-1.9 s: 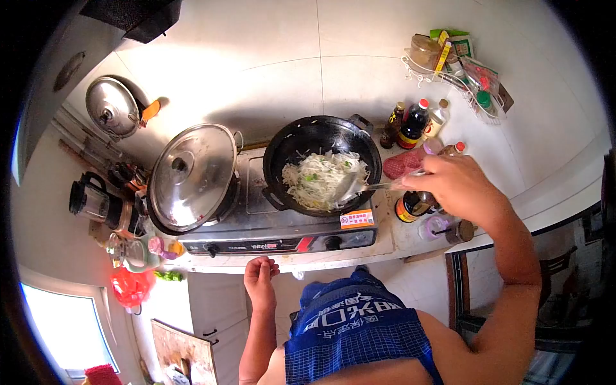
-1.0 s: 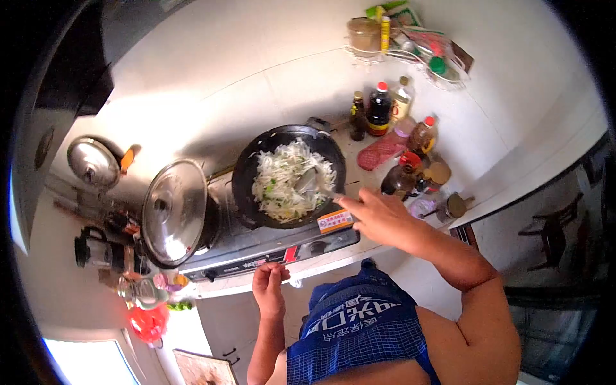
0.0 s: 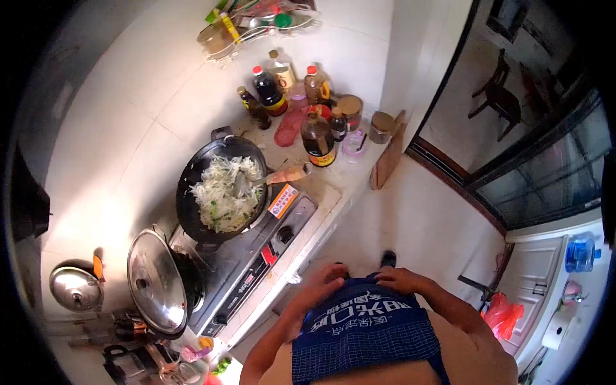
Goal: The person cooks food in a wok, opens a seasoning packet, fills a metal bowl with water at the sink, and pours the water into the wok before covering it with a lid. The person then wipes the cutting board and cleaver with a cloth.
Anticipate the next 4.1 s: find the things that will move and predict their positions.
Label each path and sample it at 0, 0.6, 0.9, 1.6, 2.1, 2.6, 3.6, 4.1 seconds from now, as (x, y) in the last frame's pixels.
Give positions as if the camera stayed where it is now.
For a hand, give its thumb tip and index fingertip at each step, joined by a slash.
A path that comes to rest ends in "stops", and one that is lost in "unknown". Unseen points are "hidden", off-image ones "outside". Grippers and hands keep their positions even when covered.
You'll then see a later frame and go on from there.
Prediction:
red plastic bag of groceries: (501, 316) (501, 316) (501, 316) (501, 316) (500, 322) (499, 305) (512, 236) (522, 245)
round stool with metal legs: (478, 294) (478, 294) (478, 294) (478, 294) (484, 306) (486, 292) (483, 259) (489, 259)
white cabinet door with black handle: hidden (519, 313) (519, 313) (519, 313) (519, 313) (519, 313) (500, 320) (497, 336)
left hand: (343, 280)/(346, 270) (442, 287)/(437, 286) (473, 273)/(464, 273) (494, 259)/(490, 255) (499, 295)/(497, 291) (496, 286)/(493, 285) (508, 217)/(507, 213) (518, 224)/(517, 218)
right hand: (377, 284)/(375, 279) (437, 295)/(434, 289) (441, 302)/(440, 300) (486, 333)/(473, 333) (495, 345)/(494, 338) (499, 312)/(495, 308) (495, 302)/(495, 305) (494, 296)/(491, 300)

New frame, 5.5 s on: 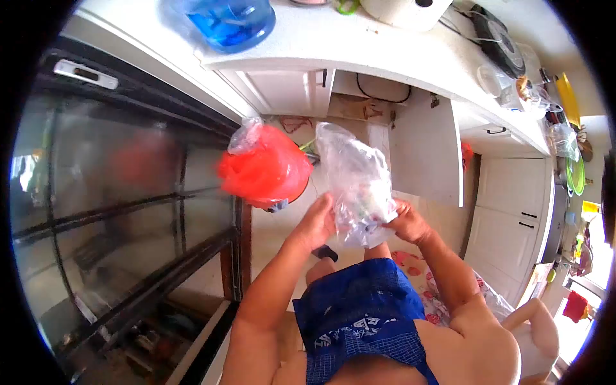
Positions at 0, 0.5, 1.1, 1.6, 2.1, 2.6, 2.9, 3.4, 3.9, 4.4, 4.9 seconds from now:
white cabinet door with black handle: (426, 149) (426, 149) (426, 149) (426, 149) (426, 149) (426, 149) (426, 149) (426, 149) (426, 149) (426, 149) (430, 161)
clear plastic bag: (356, 185) (312, 261) (334, 264) (312, 377) outside outside (314, 350) (345, 275) (365, 214) (377, 93) (386, 94)
white seasoning packet: (366, 202) (307, 261) (326, 273) (332, 382) outside (342, 373) (341, 358) (370, 326) (343, 271) (342, 269) (349, 330)
left hand: (327, 193)/(341, 191) (300, 260)/(294, 226) (288, 287)/(266, 255) (306, 361)/(294, 345) outside/(311, 381) outside (294, 365)/(262, 365) (370, 345)/(359, 321) (343, 287)/(335, 273) (341, 283)/(328, 265) (352, 350)/(341, 328)
right hand: (378, 225)/(369, 212) (401, 298)/(405, 288) (374, 224)/(369, 218) (312, 375)/outside outside (342, 372)/(324, 368) (357, 354)/(333, 351) (374, 320)/(345, 314) (365, 200)/(360, 200) (401, 97)/(401, 91) (456, 149)/(464, 137)

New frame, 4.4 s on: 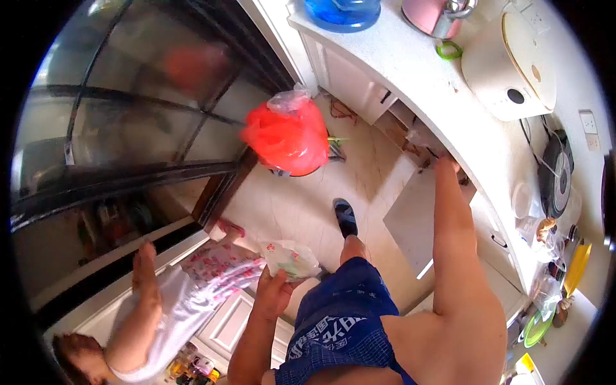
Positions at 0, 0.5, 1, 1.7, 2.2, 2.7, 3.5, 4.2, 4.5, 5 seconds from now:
white cabinet door with black handle: (416, 219) (425, 227) (402, 199) hidden hidden hidden hidden hidden hidden hidden
white seasoning packet: (290, 260) (263, 310) (237, 370) outside outside outside outside outside outside outside
left hand: (281, 271)/(282, 250) (255, 326)/(259, 304) (240, 380)/(239, 367) outside outside outside outside outside outside outside
right hand: (441, 155)/(445, 150) (453, 231)/(467, 226) (392, 170)/(392, 172) outside outside outside outside outside outside outside

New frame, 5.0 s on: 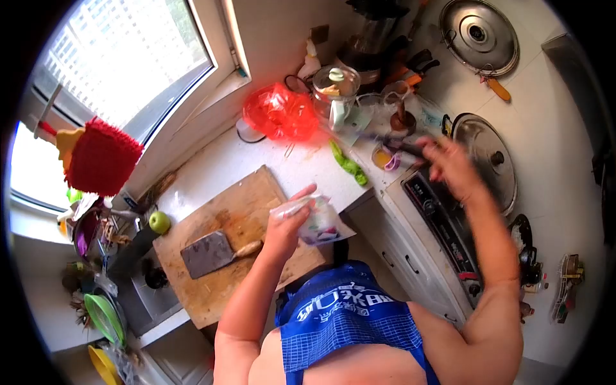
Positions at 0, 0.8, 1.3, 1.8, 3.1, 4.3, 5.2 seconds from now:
white seasoning packet: (318, 220) (271, 262) (271, 268) (249, 256) (252, 266) (271, 258) (456, 340)
black-handled scissors: (399, 145) (306, 241) (290, 202) (299, 257) (296, 253) (309, 201) (309, 201)
left hand: (309, 209)/(314, 192) (270, 247)/(276, 239) (275, 261)/(279, 252) (247, 244)/(249, 235) (256, 257)/(258, 250) (271, 246)/(272, 242) (469, 332)/(475, 328)
right hand: (426, 150)/(419, 145) (311, 277)/(304, 241) (290, 237)/(291, 199) (310, 289)/(309, 240) (314, 276)/(306, 243) (304, 230)/(302, 217) (441, 347)/(453, 333)

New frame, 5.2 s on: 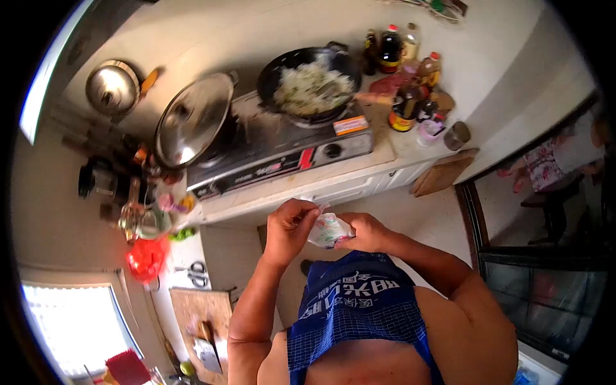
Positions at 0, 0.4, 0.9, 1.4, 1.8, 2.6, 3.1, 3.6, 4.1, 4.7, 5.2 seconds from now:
white seasoning packet: (328, 229) (384, 183) (433, 156) (438, 148) (439, 146) (439, 141) (440, 138) (436, 136) (437, 138) (443, 123) (437, 115)
left hand: (316, 213)/(313, 203) (376, 160)/(382, 158) (431, 143)/(429, 138) (429, 122)/(426, 131) (429, 121)/(428, 131) (433, 123)/(432, 128) (433, 122)/(432, 126) (429, 124)/(429, 126) (430, 123)/(429, 125) (428, 114)/(428, 122) (419, 112)/(423, 122)
right hand: (339, 246)/(330, 222) (384, 202)/(386, 176) (432, 173)/(427, 159) (444, 148)/(433, 150) (449, 137)/(435, 147) (446, 134)/(435, 139) (447, 132)/(437, 136) (447, 137)/(438, 139) (444, 160)/(446, 131) (454, 125)/(453, 115) (451, 110)/(447, 107)

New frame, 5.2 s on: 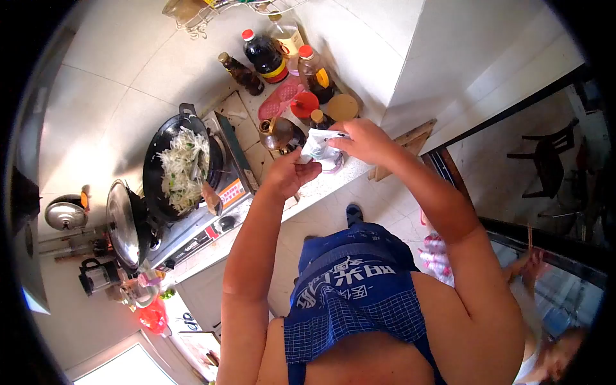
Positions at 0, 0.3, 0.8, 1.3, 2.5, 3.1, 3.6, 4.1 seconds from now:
white seasoning packet: (322, 147) (322, 145) (320, 146) (315, 152) (306, 149) (307, 156) (323, 188) (323, 196)
left hand: (299, 148)/(312, 155) (300, 149)/(312, 157) (299, 149)/(313, 163) (298, 149)/(315, 152) (290, 150)/(310, 153) (293, 156)/(311, 156) (312, 184)/(327, 171) (309, 189)/(320, 172)
right hand: (332, 143)/(333, 131) (330, 141)/(333, 133) (329, 141)/(336, 133) (323, 146)/(330, 135) (339, 162)/(338, 155) (340, 162)/(338, 156) (340, 166)/(340, 158) (339, 160)/(337, 154)

